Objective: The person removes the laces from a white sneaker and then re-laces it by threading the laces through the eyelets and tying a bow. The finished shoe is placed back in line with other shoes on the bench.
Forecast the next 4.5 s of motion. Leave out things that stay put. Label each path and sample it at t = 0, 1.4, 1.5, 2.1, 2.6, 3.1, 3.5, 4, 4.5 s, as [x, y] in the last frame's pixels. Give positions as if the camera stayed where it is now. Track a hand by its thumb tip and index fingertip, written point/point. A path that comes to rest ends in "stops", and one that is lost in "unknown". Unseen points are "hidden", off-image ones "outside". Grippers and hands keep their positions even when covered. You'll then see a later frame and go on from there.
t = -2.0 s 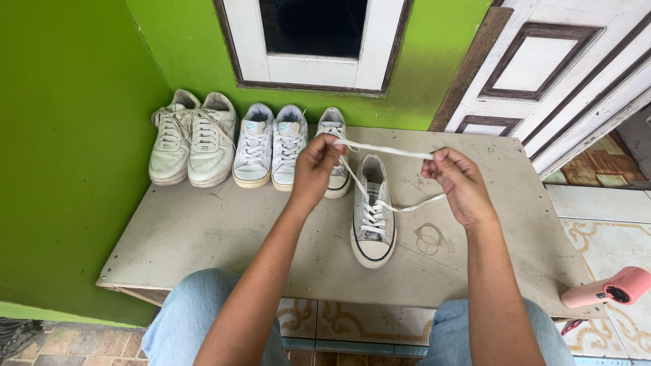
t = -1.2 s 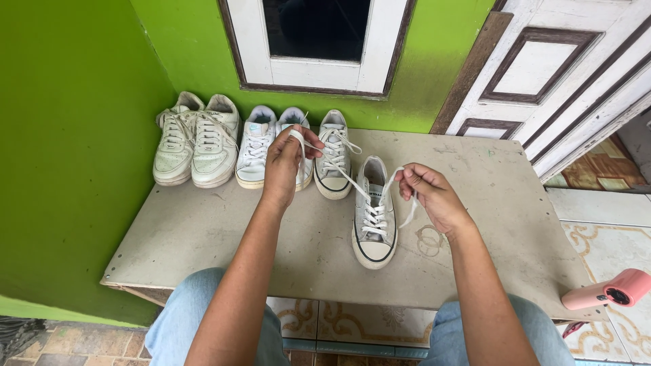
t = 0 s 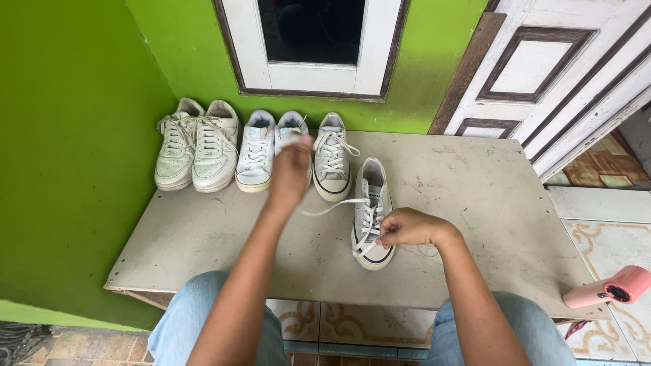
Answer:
white shoelace: [368, 211] [381, 228] [380, 225] [378, 220] [382, 220] [378, 212] [374, 208] stops
left hand: [307, 137]/[314, 146] [383, 229]/[371, 233] [382, 216]/[370, 219] [369, 200]/[371, 191] [378, 202]/[382, 196] [360, 175]/[359, 174] [310, 147]/[309, 142] [249, 141]/[249, 143] [209, 138]/[214, 140]
right hand: [378, 244]/[388, 245] [403, 195]/[402, 194] [400, 199]/[399, 199] [388, 201]/[389, 201] [386, 197]/[382, 188] [383, 201]/[385, 191] [387, 201]/[387, 192] [387, 198]/[387, 191] [393, 198]/[389, 191]

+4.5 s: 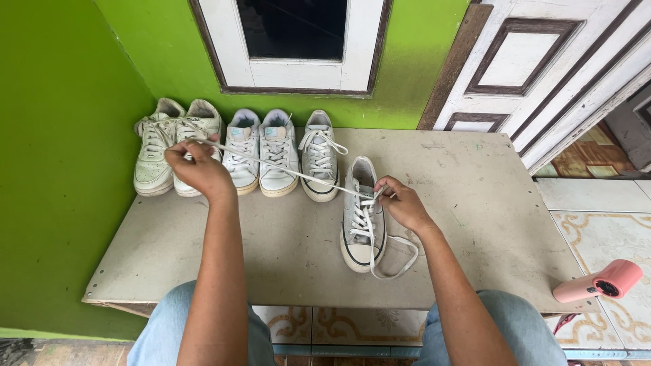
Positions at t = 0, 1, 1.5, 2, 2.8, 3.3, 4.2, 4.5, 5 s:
white shoelace: [361, 206] [363, 216] [362, 215] [370, 219] [370, 220] [367, 211] [367, 214] stops
left hand: [185, 143]/[191, 144] [351, 204]/[348, 191] [331, 194]/[332, 191] [361, 196]/[367, 193] [369, 192]/[369, 192] [358, 180]/[353, 185] [350, 182]/[347, 187] [350, 185]/[349, 186] [357, 197]/[356, 193]
right hand: [380, 198]/[376, 192] [376, 193]/[372, 178] [373, 193]/[373, 184] [378, 196]/[379, 184] [378, 197]/[377, 194] [424, 174]/[422, 174] [412, 180]/[412, 172] [380, 195]/[382, 189] [368, 198]/[362, 188]

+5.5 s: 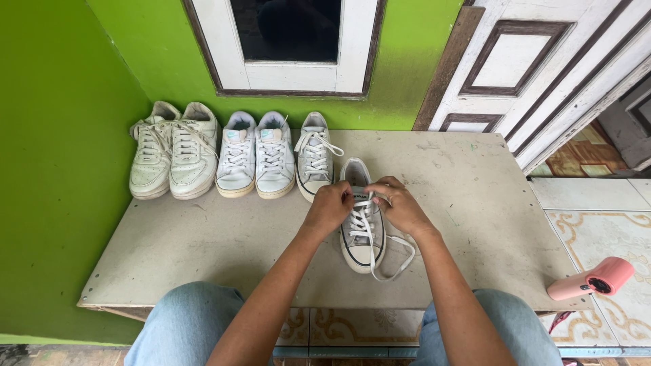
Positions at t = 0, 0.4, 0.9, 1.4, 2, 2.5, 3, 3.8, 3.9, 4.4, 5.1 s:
white shoelace: [363, 218] [365, 218] [372, 219] [369, 215] [352, 201] [349, 203] [346, 212] [357, 217] [357, 218] [359, 215] [367, 199]
left hand: [351, 198]/[350, 197] [354, 192]/[354, 179] [346, 186]/[347, 182] [375, 181]/[369, 182] [204, 118]/[211, 124] [192, 120]/[199, 127] [241, 125]/[240, 130] [341, 201]/[340, 199] [341, 200]/[342, 197] [345, 192]/[354, 179] [345, 188]/[342, 188]
right hand: [371, 199]/[365, 191] [394, 228]/[400, 222] [388, 229]/[391, 225] [374, 192]/[376, 187] [361, 211]/[354, 201] [359, 210]/[356, 201] [350, 215]/[351, 210] [358, 204]/[354, 193] [359, 204]/[354, 194] [363, 197]/[360, 190] [511, 142]/[509, 143]

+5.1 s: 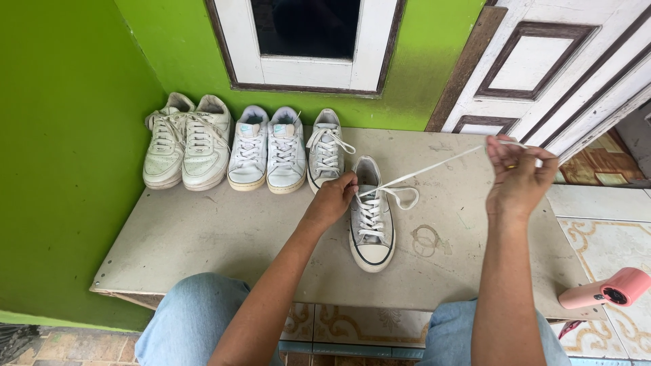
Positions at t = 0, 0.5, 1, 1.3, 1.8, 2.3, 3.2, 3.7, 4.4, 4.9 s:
white canvas sneaker with black trim: [370, 217] [370, 217] [370, 217] [370, 217] [370, 217] [370, 217] [370, 217] [372, 218] [362, 224] [375, 190]
white shoelace: [379, 198] [378, 200] [369, 207] [366, 214] [365, 215] [366, 205] [357, 201] [371, 217] [364, 222] [370, 193]
left hand: [357, 187]/[354, 186] [354, 192]/[353, 185] [353, 189]/[350, 191] [350, 190]/[349, 192] [350, 187]/[349, 189] [328, 165]/[328, 166] [249, 128]/[252, 129] [366, 186]/[362, 178] [374, 191]/[376, 188] [338, 168]/[331, 169]
right hand: [530, 145]/[529, 147] [520, 143]/[521, 144] [383, 175]/[381, 170] [362, 193]/[362, 188] [359, 192]/[357, 186] [388, 188]/[382, 184] [382, 187]/[386, 189] [377, 196]/[375, 180] [383, 199]/[376, 193] [389, 177]/[394, 177]

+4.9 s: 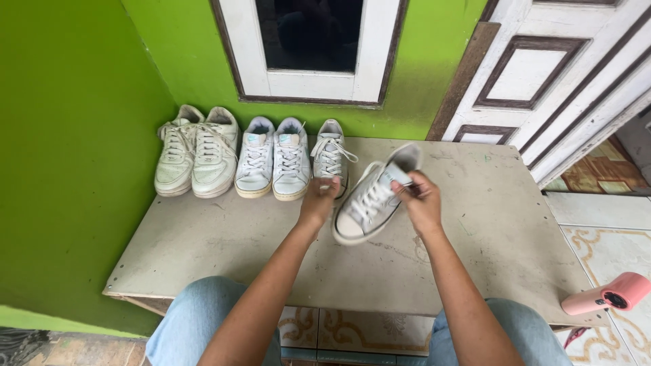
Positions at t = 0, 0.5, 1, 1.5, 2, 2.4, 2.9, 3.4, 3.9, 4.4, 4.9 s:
white canvas sneaker with black trim: [376, 197] [375, 188] [366, 199] [356, 197] [355, 193] [352, 193] [352, 194] [346, 192] [334, 197] [345, 183] [331, 183]
white shoelace: [371, 200] [367, 192] [360, 201] [350, 194] [351, 192] [346, 190] [348, 192] [348, 186] [336, 190] [355, 176] [342, 181]
left hand: [341, 176]/[334, 177] [331, 173]/[334, 173] [331, 171]/[329, 174] [312, 160]/[312, 170] [310, 160]/[310, 168] [307, 159]/[307, 170] [310, 160]/[308, 171] [280, 149]/[321, 142] [280, 147]/[310, 152] [278, 151]/[321, 143] [275, 157]/[314, 142]
right hand: [390, 184]/[394, 184] [389, 187]/[395, 183] [381, 191]/[367, 196] [377, 191]/[360, 188] [383, 181]/[365, 184] [383, 181]/[361, 184] [384, 177]/[365, 186] [387, 176]/[358, 183] [380, 187]/[345, 189] [396, 178]/[362, 177] [380, 184]/[354, 184]

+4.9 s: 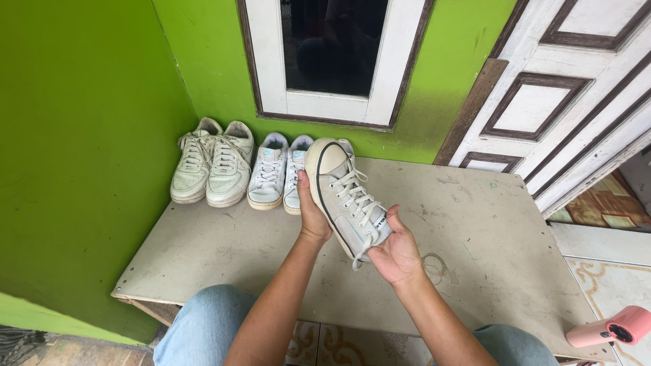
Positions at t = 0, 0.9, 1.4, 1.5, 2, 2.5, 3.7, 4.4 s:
white canvas sneaker with black trim: [348, 201] [382, 199] [392, 231] [393, 226] [385, 171] [388, 216] [386, 242] [386, 242]
white shoelace: [359, 199] [382, 195] [388, 229] [389, 224] [380, 174] [392, 212] [386, 235] [389, 231]
left hand: [297, 173]/[333, 161] [304, 160]/[337, 160] [362, 210]/[366, 216] [363, 206]/[366, 213] [344, 182]/[360, 185] [367, 222]/[367, 223] [367, 217]/[367, 223] [357, 186]/[357, 178]
right hand: [395, 205]/[369, 204] [401, 217]/[402, 197] [410, 236]/[405, 219] [416, 227]/[416, 206] [392, 222]/[386, 217] [464, 207]/[458, 187] [412, 223]/[410, 236] [448, 193]/[446, 182]

